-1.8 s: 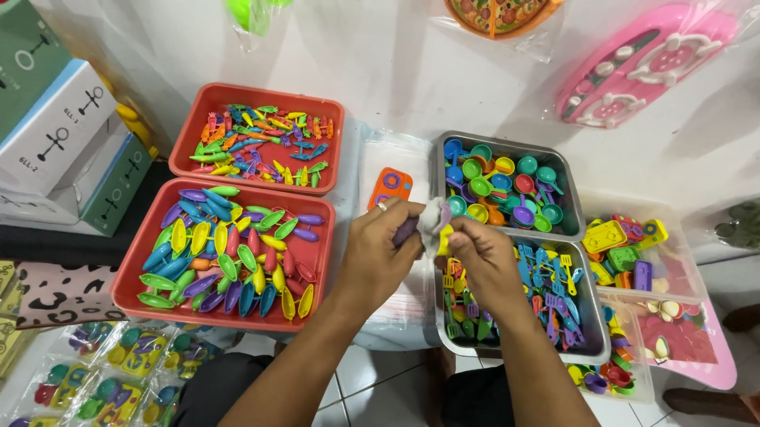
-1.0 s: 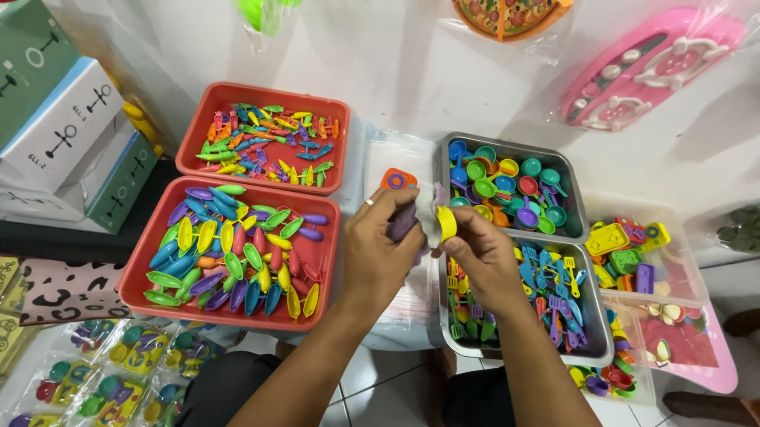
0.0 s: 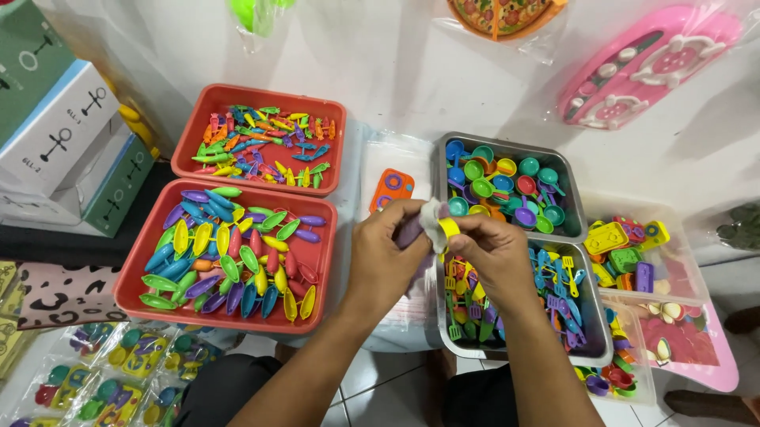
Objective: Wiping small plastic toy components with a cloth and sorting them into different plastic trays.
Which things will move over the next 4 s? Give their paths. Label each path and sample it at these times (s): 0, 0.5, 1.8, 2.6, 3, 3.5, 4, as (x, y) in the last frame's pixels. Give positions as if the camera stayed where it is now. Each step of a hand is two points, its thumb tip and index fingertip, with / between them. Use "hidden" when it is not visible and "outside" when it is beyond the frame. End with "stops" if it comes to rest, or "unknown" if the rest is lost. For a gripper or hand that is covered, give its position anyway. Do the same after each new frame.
purple and grey cloth: (424, 225) (440, 231) (346, 191) (342, 181) (360, 172) (368, 177) (370, 181)
yellow toy pot: (449, 230) hidden (452, 206) (405, 188) stops
left hand: (437, 231)/(439, 213) (431, 239)/(444, 217) (294, 162)/(332, 159) (337, 162)/(327, 157) (351, 161)/(350, 159) stops
right hand: (452, 237)/(449, 227) (456, 234)/(443, 228) (473, 200)/(463, 194) (433, 177)/(445, 186) (529, 196)/(524, 195) (509, 193)/(507, 181) (517, 201)/(514, 191)

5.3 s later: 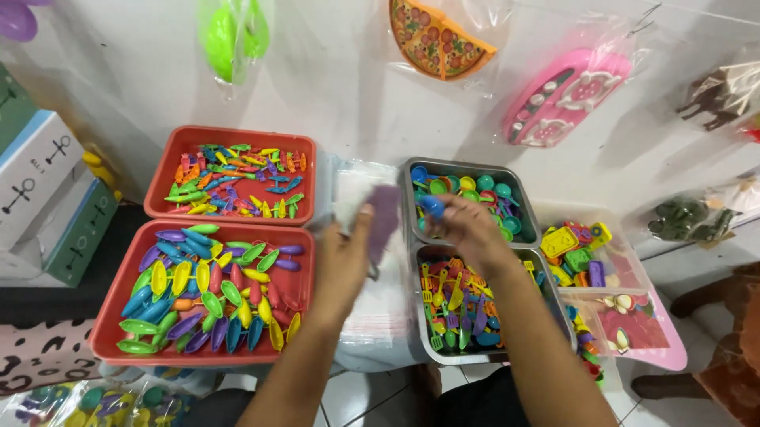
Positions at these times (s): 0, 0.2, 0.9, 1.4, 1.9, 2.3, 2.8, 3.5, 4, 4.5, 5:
purple and grey cloth: (375, 222) (376, 226) (385, 230) (410, 253) (394, 231) (403, 237) (400, 247) (408, 268) (408, 243) (407, 241) (422, 262)
blue toy frying pan: (431, 206) (394, 222) (410, 221) (404, 219) (399, 218) (394, 216) (413, 243) (413, 232) (413, 223) (399, 213) (435, 237)
left hand: (370, 213)/(376, 222) (391, 229)/(390, 223) (381, 252)/(393, 241) (399, 250)/(404, 250) (393, 233)/(399, 240) (394, 228)/(398, 220) (382, 262)/(383, 261) (385, 261)/(385, 268) (397, 241)/(408, 240) (395, 227)/(396, 252) (417, 267)/(426, 258)
right hand: (444, 211)/(428, 201) (405, 232)/(402, 211) (427, 230)/(419, 230) (432, 251)/(431, 261) (419, 245)/(413, 241) (415, 245)/(416, 257) (436, 250)/(422, 243) (433, 256)/(423, 258) (433, 238)/(426, 230) (415, 247)/(414, 238) (435, 244)/(437, 227)

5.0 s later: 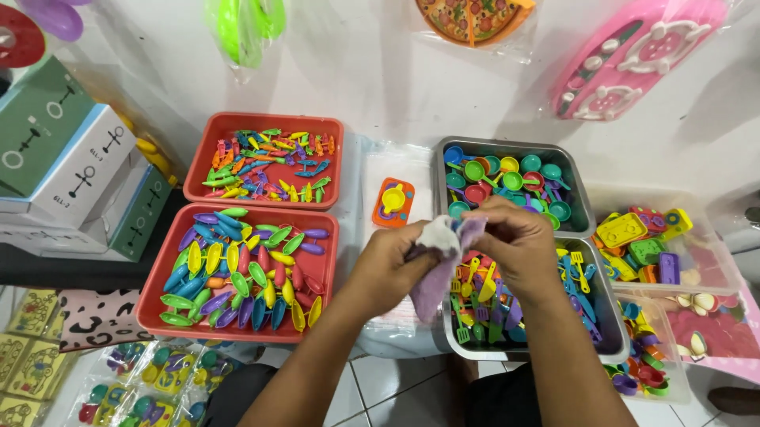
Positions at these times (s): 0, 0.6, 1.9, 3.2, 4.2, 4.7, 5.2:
purple and grey cloth: (442, 251) (358, 196) (380, 211) (400, 222) (424, 232) (424, 226) (405, 201)
blue toy frying pan: (456, 225) (445, 239) (429, 229) stops
yellow toy utensil set: hidden hidden (517, 265) (447, 232) (457, 241) (454, 250) (436, 285)
left hand: (435, 257)/(445, 248) (344, 193)/(356, 169) (364, 192)/(371, 183) (434, 224)/(427, 228) (423, 258)/(428, 240) (420, 220)/(422, 220) (390, 205)/(397, 199)
right hand: (458, 232)/(461, 214) (457, 228)/(451, 218) (524, 287)/(525, 269) (452, 212)/(460, 196) (460, 218)/(459, 204) (461, 232)/(459, 227) (435, 269)/(432, 268)

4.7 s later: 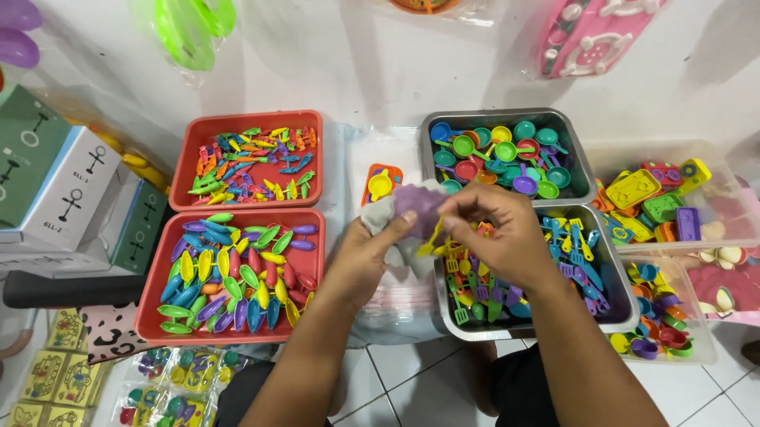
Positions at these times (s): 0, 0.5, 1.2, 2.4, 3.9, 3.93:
purple and grey cloth: (406, 216) (384, 193) (416, 225) (420, 236) (407, 220) (411, 222)
yellow toy utensil set: (435, 240) (417, 278) hidden hidden (442, 199) (442, 199)
left hand: (400, 211)/(404, 210) (367, 198)/(376, 191) (418, 256)/(421, 243) (410, 251)/(412, 255) (398, 228)/(404, 219) (405, 227)/(407, 213)
right hand: (441, 220)/(438, 214) (414, 262)/(412, 261) (448, 209)/(443, 199) (445, 222)/(432, 217) (457, 202)/(467, 189) (452, 204)/(463, 190)

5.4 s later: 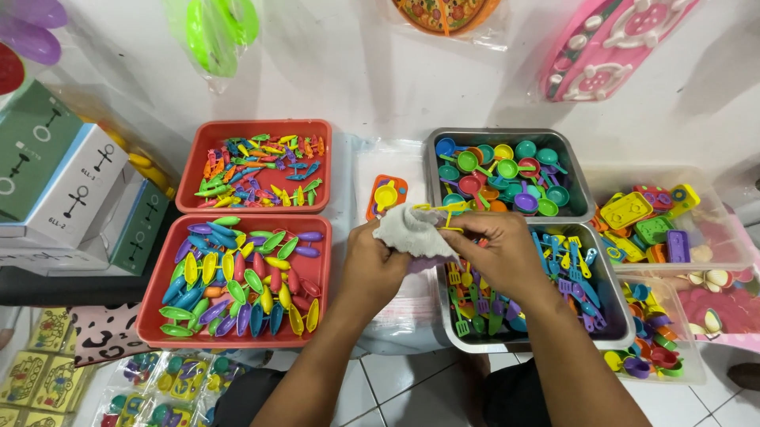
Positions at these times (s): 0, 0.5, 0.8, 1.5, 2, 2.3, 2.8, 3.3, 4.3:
purple and grey cloth: (413, 235) (401, 222) (417, 233) (415, 230) (405, 222) (426, 245) (432, 239) (416, 229) (412, 245)
yellow toy utensil set: (446, 215) (472, 186) (456, 193) (457, 194) (441, 192) (456, 214) (472, 213) (487, 212) (441, 213)
left hand: (404, 247)/(416, 241) (399, 233)/(408, 209) (420, 245)/(425, 217) (415, 233)/(415, 211) (405, 237)/(415, 214) (415, 251)/(422, 237) (415, 258)/(429, 246) (415, 238)/(424, 221) (417, 236)/(415, 225)
right hand: (446, 232)/(439, 239) (482, 199)/(477, 202) (451, 213)/(450, 207) (441, 228)/(446, 210) (439, 225)/(475, 162) (441, 231)/(445, 207) (481, 209)/(481, 201) (513, 189)/(512, 181) (447, 234)/(447, 231)

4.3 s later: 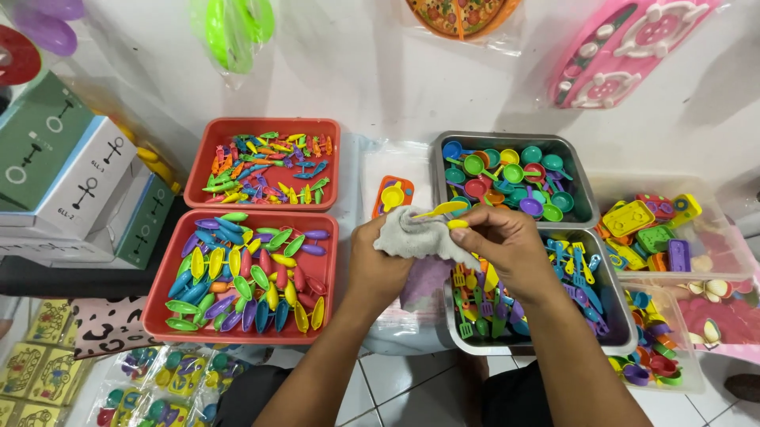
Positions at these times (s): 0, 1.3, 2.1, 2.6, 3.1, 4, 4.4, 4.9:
purple and grey cloth: (420, 246) (410, 227) (401, 220) (435, 210) (422, 215) (447, 261) (468, 219) (463, 214)
yellow toy utensil set: (449, 215) (464, 200) hidden hidden hidden (379, 243) stops
left hand: (426, 237)/(424, 226) (400, 237)/(401, 207) (402, 222)/(403, 218) (413, 239)/(412, 232) (409, 227)/(425, 221) (425, 279)/(446, 233) (345, 239)/(348, 202) (268, 165)/(266, 150)
right hand: (455, 236)/(454, 233) (467, 211)/(469, 202) (407, 237)/(417, 222) (458, 209)/(463, 205) (424, 235)/(416, 231) (445, 293)/(444, 241) (476, 230)/(481, 210) (489, 247)/(479, 208)

